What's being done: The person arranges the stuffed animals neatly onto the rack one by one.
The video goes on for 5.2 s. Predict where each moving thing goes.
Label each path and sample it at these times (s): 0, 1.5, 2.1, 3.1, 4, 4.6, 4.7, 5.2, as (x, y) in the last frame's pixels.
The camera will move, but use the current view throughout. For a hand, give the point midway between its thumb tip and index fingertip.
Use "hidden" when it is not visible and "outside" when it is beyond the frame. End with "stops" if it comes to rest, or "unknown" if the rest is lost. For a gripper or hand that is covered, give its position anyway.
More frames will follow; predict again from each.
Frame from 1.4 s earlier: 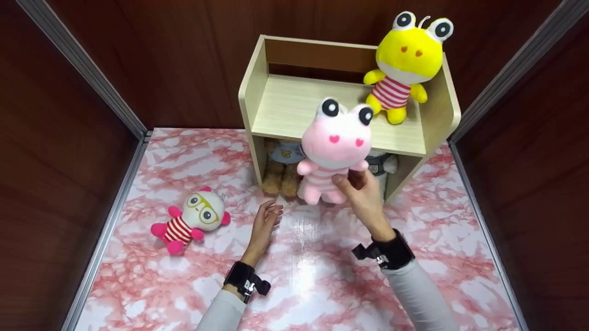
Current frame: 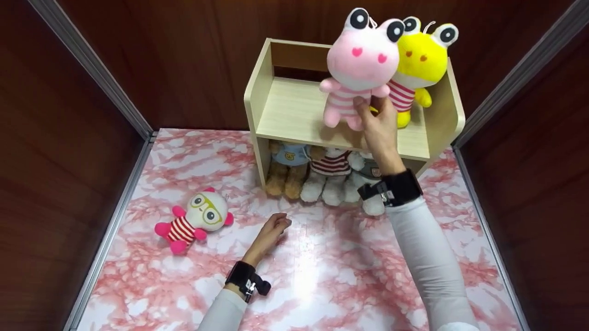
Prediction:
left hand: (292, 216) (292, 216) (292, 216) (292, 214) (265, 194) (236, 189) (234, 191) (225, 201)
right hand: (363, 86) (363, 77) (374, 89) (391, 154) (383, 185) (388, 193) stops

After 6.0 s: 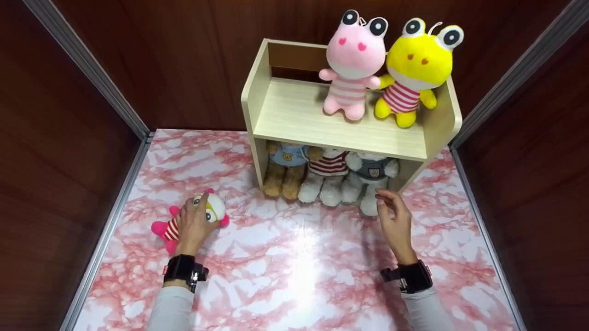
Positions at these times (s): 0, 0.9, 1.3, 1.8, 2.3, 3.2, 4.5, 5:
pink and white panda plush with yellow glasses: (192, 220) (225, 196) (247, 197) (272, 203) (286, 205) (304, 202) (307, 201) (302, 175)
left hand: (220, 204) (247, 190) (266, 194) (289, 201) (301, 205) (296, 204) (301, 205) (295, 181)
right hand: (384, 194) (375, 195) (366, 194) (336, 195) (317, 198) (322, 192) (339, 180) (349, 183)

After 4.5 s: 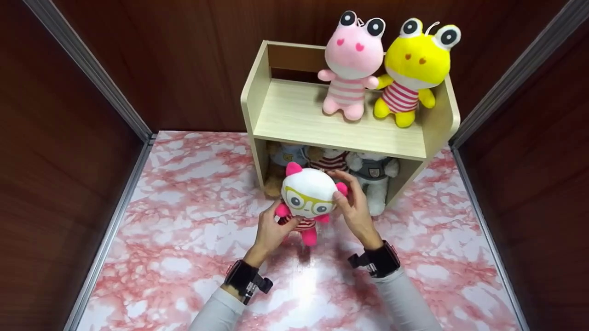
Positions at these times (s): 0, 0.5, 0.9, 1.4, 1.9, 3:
pink and white panda plush with yellow glasses: (306, 200) (302, 175) (300, 147) (300, 107) (295, 80) hidden
left hand: (302, 205) (295, 181) (291, 159) (291, 119) (286, 92) unknown
right hand: (339, 179) (349, 182) (349, 186) stops

